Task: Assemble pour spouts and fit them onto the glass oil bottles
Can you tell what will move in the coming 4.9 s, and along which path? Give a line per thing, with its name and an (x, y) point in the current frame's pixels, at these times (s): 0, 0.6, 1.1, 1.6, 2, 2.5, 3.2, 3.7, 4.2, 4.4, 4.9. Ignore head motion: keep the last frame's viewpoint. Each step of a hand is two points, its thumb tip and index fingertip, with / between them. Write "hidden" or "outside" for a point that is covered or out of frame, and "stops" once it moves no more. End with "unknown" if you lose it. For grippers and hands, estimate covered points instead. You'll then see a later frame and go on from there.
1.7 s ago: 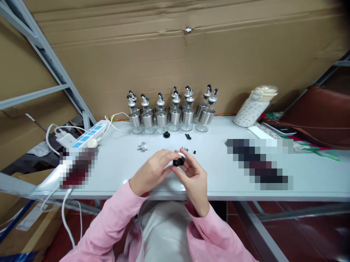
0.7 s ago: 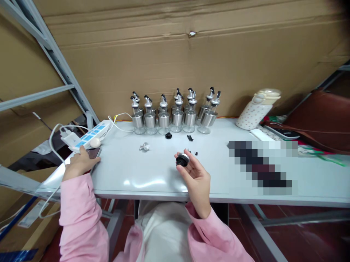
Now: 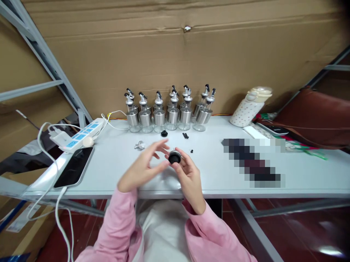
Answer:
silver pour spout with black stopper: (174, 156) (174, 158) (174, 160) (173, 161) (171, 161) (170, 163) (171, 165) (171, 161) (173, 158) (173, 157) (161, 157)
left hand: (167, 162)/(168, 142) (171, 163)/(173, 150) (172, 166)/(174, 153) (171, 167)/(174, 156) (167, 167)/(172, 155) (169, 168)/(170, 164) (169, 170)/(169, 166) (169, 166)/(172, 155) (174, 167)/(175, 154) (173, 167)/(175, 153) (162, 165)/(164, 155)
right hand: (174, 161)/(174, 148) (173, 164)/(173, 147) (174, 166)/(173, 152) (171, 166)/(172, 156) (172, 165)/(171, 154) (172, 167)/(171, 161) (171, 169)/(172, 164) (172, 166)/(173, 157) (173, 167)/(178, 158) (173, 166)/(176, 158) (168, 168)/(163, 157)

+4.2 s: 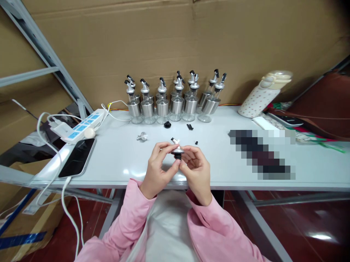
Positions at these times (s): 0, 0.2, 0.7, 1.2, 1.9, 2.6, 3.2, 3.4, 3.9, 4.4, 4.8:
silver pour spout with black stopper: (177, 150) (177, 149) (165, 149) (167, 147) (169, 149) (175, 158) (175, 159) (173, 158) (173, 158) (173, 157) (173, 152)
black spout lever: (191, 127) (191, 127) (191, 127) (191, 127) (180, 153) (184, 158) (183, 159) (181, 157) (179, 157) (180, 155) (179, 145)
left hand: (178, 160)/(180, 146) (177, 159)/(179, 144) (165, 157)/(167, 147) (166, 156)/(168, 146) (174, 156)/(177, 154) (179, 161)/(178, 146) (177, 160)/(180, 146) (173, 157)/(180, 147) (169, 156)/(178, 151) (170, 156)/(177, 150) (173, 162)/(172, 143)
right hand: (177, 159)/(182, 150) (177, 158)/(180, 150) (171, 160)/(167, 149) (193, 130)/(193, 127) (174, 156)/(179, 156) (184, 151)/(182, 148) (183, 153)/(179, 150) (180, 157)/(177, 149) (177, 164)/(178, 153) (173, 163)/(179, 152) (176, 163)/(176, 139)

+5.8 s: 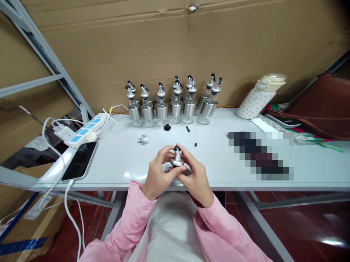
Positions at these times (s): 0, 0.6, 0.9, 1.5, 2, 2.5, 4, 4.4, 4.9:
silver pour spout with black stopper: (178, 158) (176, 157) (178, 158) (182, 157) (191, 151) (191, 153) (192, 155) (201, 152) (210, 152)
black spout lever: (177, 148) (174, 147) (179, 150) (183, 148) (194, 144) (194, 146) (192, 147) (203, 145) (218, 146)
glass oil bottle with steel sleeve: hidden hidden hidden hidden hidden hidden hidden (144, 38) (187, 163)
left hand: (184, 167)/(175, 148) (183, 165)/(171, 139) (184, 167)/(176, 145) (186, 167)/(181, 146) (172, 130)/(171, 120) (169, 129)/(175, 128) (148, 84)/(149, 83) outside (199, 149)/(203, 141)
right hand: (174, 168)/(175, 145) (178, 164)/(178, 156) (177, 165)/(182, 153) (178, 165)/(185, 147) (183, 159)/(183, 152) (185, 159)/(185, 156) (183, 160)/(183, 157) (193, 159)/(192, 153) (208, 161)/(210, 147)

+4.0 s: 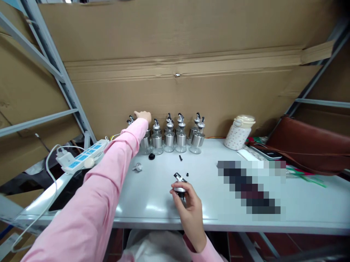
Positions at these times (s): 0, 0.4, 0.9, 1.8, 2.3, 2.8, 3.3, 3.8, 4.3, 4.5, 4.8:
silver pour spout with black stopper: (180, 186) (187, 184) (193, 184) (173, 173) (172, 175) (171, 178) (148, 145) (140, 118) (142, 121) stops
black spout lever: (181, 178) (190, 176) (202, 178) (184, 166) (181, 165) (181, 171) (156, 133) hidden hidden hidden hidden
glass oil bottle with steel sleeve: hidden (145, 94) (171, 193) (173, 201) (172, 201) (170, 205) (161, 165) (145, 136) (147, 139) stops
left hand: (147, 119)/(148, 117) (142, 68)/(138, 72) (177, 181)/(180, 174) (182, 198)/(174, 172) (178, 202)/(171, 174) (175, 198)/(172, 177) (160, 155)/(156, 143) (145, 124)/(142, 117) (147, 131)/(142, 122) (144, 135)/(140, 127) (149, 166)/(143, 153)
right hand: (173, 191)/(173, 188) (182, 190)/(181, 183) (195, 193)/(196, 179) (185, 188)/(171, 175) (176, 195)/(170, 178) (173, 196)/(169, 183) (189, 191)/(200, 177) (182, 196)/(183, 184) (175, 196)/(174, 186) (178, 196)/(176, 189) (177, 197)/(173, 192)

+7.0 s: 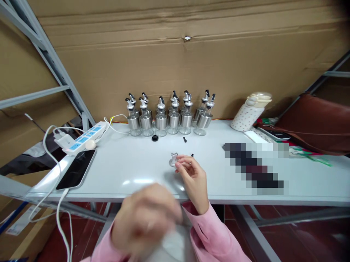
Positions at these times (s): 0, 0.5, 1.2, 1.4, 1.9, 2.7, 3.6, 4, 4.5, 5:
silver pour spout body: (173, 160) (171, 162) (170, 162) (170, 162) (172, 163) (177, 165) (179, 167) (179, 168) (181, 167) (182, 167)
small black spout cap: (192, 155) (192, 155) (192, 155) (189, 156) (181, 163) (186, 161) stops
left hand: (166, 198)/(172, 188) (171, 172)/(176, 163) (171, 170)/(176, 162) (171, 170)/(176, 162) (173, 172)/(179, 164) (177, 177)/(184, 166) (177, 178)/(183, 172) (178, 178)/(184, 171) (177, 177)/(186, 171) (178, 177)/(187, 170)
right hand: (177, 163)/(177, 164) (173, 166)/(175, 167) (181, 165)/(187, 154) (182, 165)/(184, 157) (185, 163)/(181, 160) (187, 162)/(187, 156) (188, 162)/(184, 160) (187, 164)/(184, 161) (188, 164)/(191, 158) (188, 165)/(187, 161)

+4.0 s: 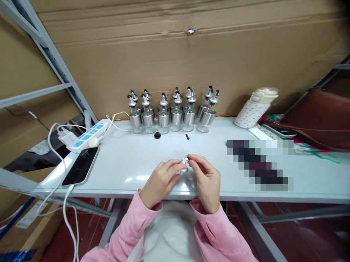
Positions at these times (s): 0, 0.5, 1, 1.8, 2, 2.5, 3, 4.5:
silver pour spout body: (183, 164) (185, 163) (186, 163) (182, 157) (182, 161) (185, 164) stops
round black ribbed stopper: (157, 135) (157, 135) (157, 135) (157, 135) (157, 135) (157, 135) (157, 135) (177, 162)
left hand: (181, 175)/(187, 168) (181, 173)/(189, 168) (181, 174)/(190, 166) (179, 172)/(185, 162) (181, 173)/(183, 163) (178, 175)/(186, 166) (155, 131)/(160, 130) (175, 167)/(174, 159)
right hand: (190, 161)/(188, 158) (192, 160)/(195, 155) (192, 161)/(191, 158) (179, 168)/(188, 149) (179, 167)/(188, 153) (180, 167)/(192, 162) (181, 166)/(187, 154) (180, 169)/(180, 169)

